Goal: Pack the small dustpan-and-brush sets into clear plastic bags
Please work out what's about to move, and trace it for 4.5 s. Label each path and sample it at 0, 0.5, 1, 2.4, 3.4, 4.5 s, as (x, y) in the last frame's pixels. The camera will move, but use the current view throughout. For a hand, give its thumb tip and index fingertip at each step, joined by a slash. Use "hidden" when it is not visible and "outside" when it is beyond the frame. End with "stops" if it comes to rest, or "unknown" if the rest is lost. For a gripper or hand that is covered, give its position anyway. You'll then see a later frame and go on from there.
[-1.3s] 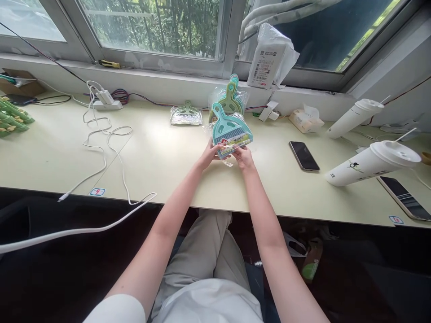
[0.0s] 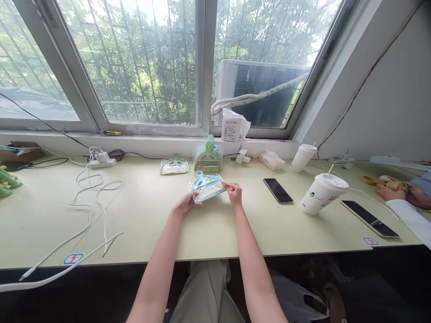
teal dustpan-and-brush set in clear bag: (207, 188) (214, 183) (215, 179) (208, 155) (205, 159) (213, 159)
light green dustpan: (174, 165) (174, 165) (174, 165) (174, 165) (174, 206) (209, 188)
light green brush with grey bristles: (174, 165) (174, 165) (174, 165) (174, 165) (174, 204) (208, 186)
colorful paper label card: hidden hidden hidden hidden (161, 217) (213, 198)
clear plastic bag: (174, 167) (174, 167) (174, 167) (174, 167) (176, 209) (210, 190)
left hand: (200, 192)/(202, 190) (205, 190)/(195, 180) (204, 188)/(203, 183) (200, 167)/(195, 161) (155, 202)/(150, 194) (195, 191)/(197, 190)
right hand: (224, 183)/(222, 181) (228, 188)/(228, 182) (228, 187)/(230, 182) (220, 163)/(226, 160) (211, 164)/(210, 156) (222, 189)/(225, 181)

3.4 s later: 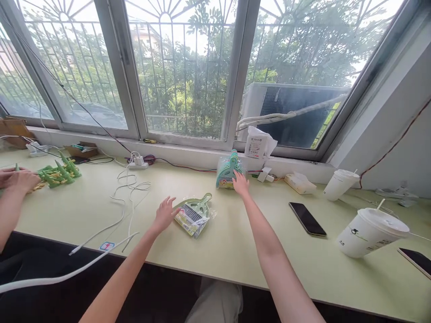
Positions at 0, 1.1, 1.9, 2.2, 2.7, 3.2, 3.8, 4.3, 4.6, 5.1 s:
light green dustpan: (195, 214) (232, 202) (232, 197) (237, 201) (241, 200) (236, 202) (237, 214) (233, 213) (221, 210) (221, 210)
light green brush with grey bristles: (195, 212) (231, 200) (232, 197) (236, 200) (240, 198) (235, 200) (237, 213) (260, 212) (257, 227) (265, 228)
colorful paper label card: (188, 223) (242, 214) (247, 209) (251, 212) (252, 208) (247, 208) (295, 227) stops
clear plastic bag: (196, 217) (232, 204) (232, 201) (231, 205) (180, 191) stops
left hand: (179, 207)/(176, 199) (216, 202)/(219, 202) (220, 204)/(224, 199) (220, 195)/(223, 197) (184, 191)/(185, 186) (228, 201)/(225, 195) (230, 202)/(234, 201) (225, 201)/(228, 198) (208, 199)/(209, 199) (210, 203)/(210, 197)
right hand: (234, 178)/(233, 170) (245, 205)/(248, 197) (243, 205)/(245, 204) (243, 207)/(248, 203) (249, 206)/(253, 203) (242, 209)/(243, 207) (248, 205)/(246, 206) (259, 200)/(251, 209) (257, 212)/(259, 216) (255, 218)/(254, 211)

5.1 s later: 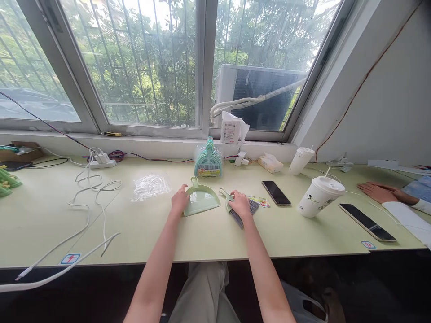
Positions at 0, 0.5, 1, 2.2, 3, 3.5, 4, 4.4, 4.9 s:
light green dustpan: (200, 199) (228, 218) (227, 208) (205, 187) (209, 192) (208, 193) (207, 192) (201, 184) (204, 184)
light green brush with grey bristles: (241, 209) (225, 220) (226, 209) (205, 189) (208, 195) (208, 193) (207, 193) (201, 183) (203, 183)
colorful paper label card: (259, 201) (259, 201) (259, 201) (237, 209) (218, 210) (200, 206) (202, 201) (197, 189) (202, 188)
left hand: (188, 194)/(188, 189) (214, 204)/(207, 213) (206, 200)/(213, 197) (200, 190)/(198, 184) (204, 191)/(205, 187) (202, 188)/(205, 187) (207, 200)/(207, 189) (200, 191)/(196, 181) (200, 189)/(197, 182)
right hand: (232, 201)/(232, 196) (219, 203)/(221, 204) (216, 203)/(216, 201) (248, 215)/(238, 218) (226, 206)/(224, 202) (218, 199)/(215, 195) (216, 196)/(219, 193) (221, 184)/(224, 184) (211, 190)/(211, 189)

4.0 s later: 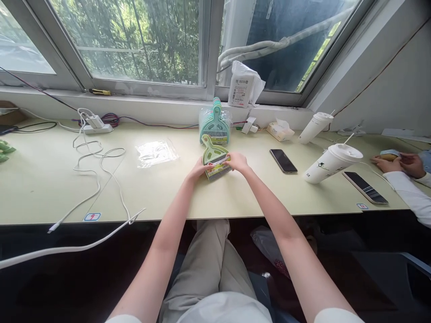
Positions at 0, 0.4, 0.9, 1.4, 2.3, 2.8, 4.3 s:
light green dustpan: (215, 159) (209, 150) (212, 150) (215, 149) (220, 161) (213, 164) (218, 145)
light green brush with grey bristles: (215, 160) (209, 149) (212, 149) (213, 148) (219, 160) (213, 163) (218, 144)
colorful paper label card: (218, 165) (214, 155) (217, 153) (220, 152) (227, 160) (220, 163) (224, 150)
clear plastic bag: (157, 153) (157, 153) (157, 153) (157, 153) (183, 152) (189, 150) (218, 134)
left hand: (216, 166)/(215, 155) (209, 157)/(203, 147) (209, 155)/(204, 148) (202, 150)/(205, 149) (192, 160)/(192, 159) (193, 155)/(195, 155) (209, 152)/(210, 148)
right hand: (224, 162)/(227, 160) (231, 150)/(233, 151) (220, 156)/(219, 155) (221, 156)/(222, 154) (230, 163)/(229, 161) (222, 165)/(221, 162) (224, 157)/(222, 156)

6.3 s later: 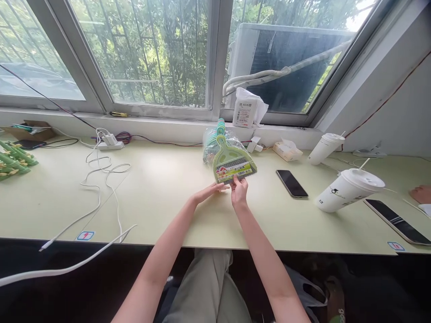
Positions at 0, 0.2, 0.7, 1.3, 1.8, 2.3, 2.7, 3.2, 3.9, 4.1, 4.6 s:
light green dustpan: (232, 162) (225, 163) (224, 165) (211, 168) (215, 172) (217, 175) (227, 169) (226, 168) (216, 153) (216, 151) (219, 151)
light green brush with grey bristles: (231, 161) (225, 162) (223, 163) (211, 167) (215, 171) (217, 173) (227, 168) (226, 167) (215, 152) (216, 150) (219, 150)
colorful paper label card: (234, 170) (228, 171) (227, 172) (215, 174) (218, 179) (219, 184) (226, 178) (224, 177) (215, 161) stops
clear plastic bag: (231, 157) (225, 159) (224, 161) (211, 172) (215, 174) (217, 179) (227, 170) (226, 169) (216, 153) (216, 151) (219, 151)
left hand: (223, 183)/(229, 180) (209, 169)/(213, 163) (215, 174)/(214, 167) (203, 174)/(201, 168) (206, 179)/(207, 174) (210, 182)/(209, 172) (217, 181)/(204, 162) (211, 177)/(205, 167) (201, 161)/(199, 154) (203, 158)/(203, 151) (191, 157)/(193, 157)
right hand: (234, 174)/(235, 173) (229, 175)/(230, 174) (229, 175)/(230, 173) (239, 176)/(238, 171) (235, 174)/(234, 174) (233, 178)/(235, 172) (238, 179)/(242, 174) (238, 178)/(242, 172) (228, 159)/(233, 153) (228, 157)/(232, 151) (236, 160)/(240, 155)

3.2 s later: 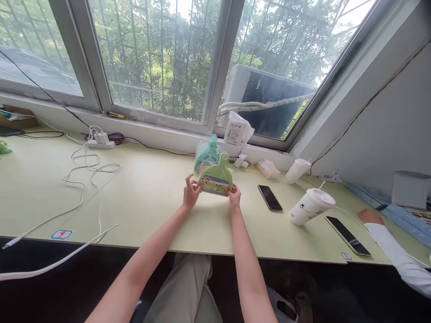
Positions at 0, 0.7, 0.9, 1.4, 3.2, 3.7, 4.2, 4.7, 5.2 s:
light green dustpan: (216, 178) (207, 164) (208, 163) (211, 163) (211, 163) (211, 163) (211, 163) (209, 165) (206, 171)
light green brush with grey bristles: (216, 177) (208, 163) (208, 162) (211, 162) (211, 162) (211, 162) (211, 162) (209, 164) (206, 170)
colorful paper label card: (214, 186) (206, 171) (206, 169) (209, 171) (209, 171) (209, 171) (209, 171) (207, 173) (204, 179)
clear plastic bag: (216, 179) (207, 164) (208, 163) (211, 163) (211, 163) (211, 163) (211, 163) (209, 165) (206, 171)
left hand: (202, 185)/(198, 175) (193, 170)/(192, 163) (195, 168)/(196, 161) (184, 165)/(186, 165) (198, 192)/(199, 192) (199, 191)/(198, 194) (196, 185)/(195, 187) (188, 180)/(188, 182) (186, 175)/(181, 172)
right hand: (226, 188)/(230, 184) (218, 171)/(223, 166) (218, 169)/(222, 164) (225, 173)/(229, 169) unknown

